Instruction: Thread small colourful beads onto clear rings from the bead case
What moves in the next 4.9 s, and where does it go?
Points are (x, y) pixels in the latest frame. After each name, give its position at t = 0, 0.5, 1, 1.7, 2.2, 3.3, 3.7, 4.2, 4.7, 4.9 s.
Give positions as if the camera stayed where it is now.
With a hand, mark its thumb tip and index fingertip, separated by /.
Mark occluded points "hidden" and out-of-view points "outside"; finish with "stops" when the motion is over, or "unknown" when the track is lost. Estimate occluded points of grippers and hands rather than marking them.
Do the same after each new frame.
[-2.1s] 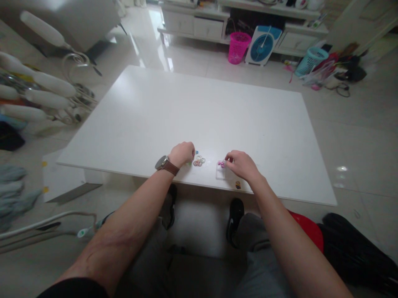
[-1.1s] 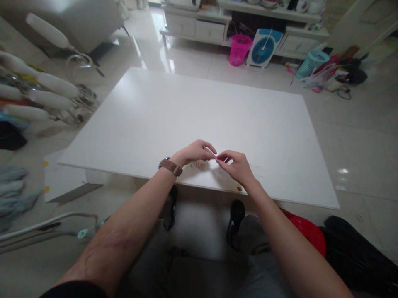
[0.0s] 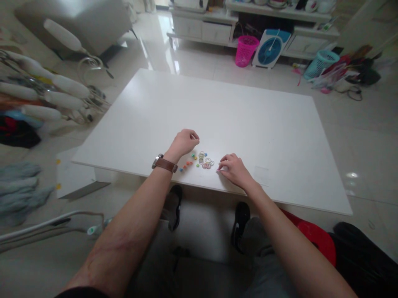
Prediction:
pink bead: (218, 172) (214, 169) (229, 161) (230, 161) (232, 166) (230, 168) stops
left hand: (197, 143)/(198, 142) (189, 151)/(191, 151) (195, 149)/(197, 150) (200, 154)/(205, 151) (195, 155)/(199, 152) (203, 154)/(205, 152) stops
right hand: (219, 170)/(219, 171) (215, 169)/(215, 169) (231, 161)/(229, 161) (232, 162)/(230, 162) (232, 166)/(233, 166) (231, 170)/(228, 170) stops

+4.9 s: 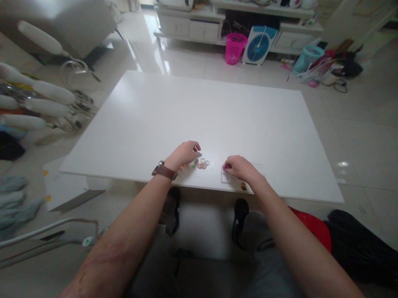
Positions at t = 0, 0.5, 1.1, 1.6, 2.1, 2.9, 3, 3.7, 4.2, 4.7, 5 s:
blue bead: (177, 172) (177, 172) hidden hidden (200, 152) (225, 157) (225, 157) (226, 167) stops
left hand: (197, 154)/(200, 152) (189, 150)/(192, 149) (177, 171)/(175, 169) (176, 164)/(179, 164) (196, 152)/(199, 151) (224, 160)/(227, 155) (224, 161)/(227, 156) (209, 152)/(213, 151) (210, 152)/(214, 151) (210, 152)/(214, 151) (206, 153)/(211, 153)
right hand: (226, 169)/(225, 171) (225, 169)/(226, 170) (227, 165)/(229, 168) (235, 161)/(234, 164) (234, 159)/(233, 162) (227, 161)/(225, 162) (226, 160)/(224, 162) (226, 167)/(226, 169) stops

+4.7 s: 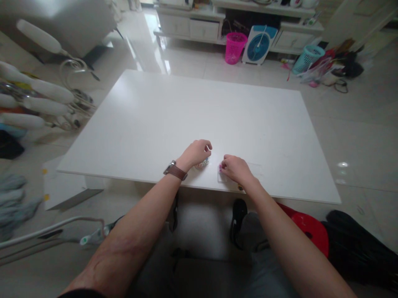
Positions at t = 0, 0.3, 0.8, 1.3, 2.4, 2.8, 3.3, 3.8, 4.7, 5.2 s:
light blue bead: (206, 160) (206, 160) (207, 157) (223, 156) (223, 168) (223, 167) (223, 167) (222, 166) hidden hidden
left hand: (207, 152)/(211, 151) (204, 153)/(208, 153) (203, 158)/(208, 158) (220, 157)/(221, 156) (212, 152)/(217, 151) stops
right hand: (222, 167)/(224, 170) (223, 165)/(226, 168) (229, 160)/(228, 164) (225, 158)/(224, 159) (223, 167)/(225, 169) stops

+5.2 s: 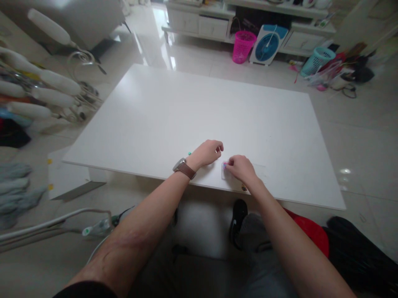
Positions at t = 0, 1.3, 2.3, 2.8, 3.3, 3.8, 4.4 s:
left hand: (218, 152)/(223, 153) (212, 151)/(215, 152) (192, 202)/(193, 194) (175, 277)/(187, 244) (203, 280)/(212, 253) (193, 274)/(204, 250) (123, 266)/(126, 236)
right hand: (227, 164)/(228, 167) (235, 162)/(233, 162) (276, 234)/(271, 217) (272, 276)/(273, 247) outside/(297, 273) (273, 288)/(277, 259) (251, 284)/(252, 252)

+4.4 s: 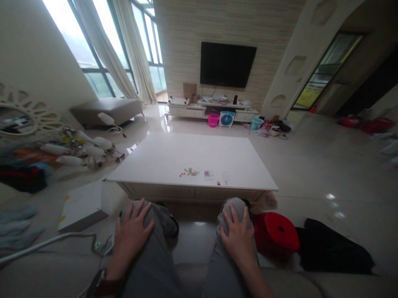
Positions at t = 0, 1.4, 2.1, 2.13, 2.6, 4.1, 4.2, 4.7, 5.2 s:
red-orange bead: hidden hidden (198, 164) (198, 163) (200, 165) (207, 175) stops
left hand: (151, 218)/(152, 205) (183, 176)/(185, 177) (200, 167)/(200, 168) (201, 167)/(200, 167) (200, 168)/(201, 167) (197, 172)/(201, 171) stops
right hand: (225, 227)/(224, 210) (207, 185)/(205, 179) (198, 166)/(198, 165) (198, 165)/(198, 165) (198, 167)/(200, 167) (209, 179)/(209, 180) stops

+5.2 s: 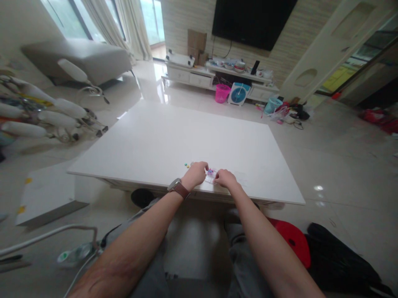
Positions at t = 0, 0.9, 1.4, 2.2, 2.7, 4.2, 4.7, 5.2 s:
red-orange bead: (216, 175) (214, 176) (212, 174) (209, 169) (209, 167) (214, 176) (214, 178) (215, 180)
right hand: (215, 182)/(216, 181) (213, 181)/(214, 180) (215, 181)/(212, 168) (207, 167)/(208, 169) (206, 172)/(209, 168) (213, 183)/(213, 181) (217, 179)/(214, 179) (214, 183)/(215, 184)

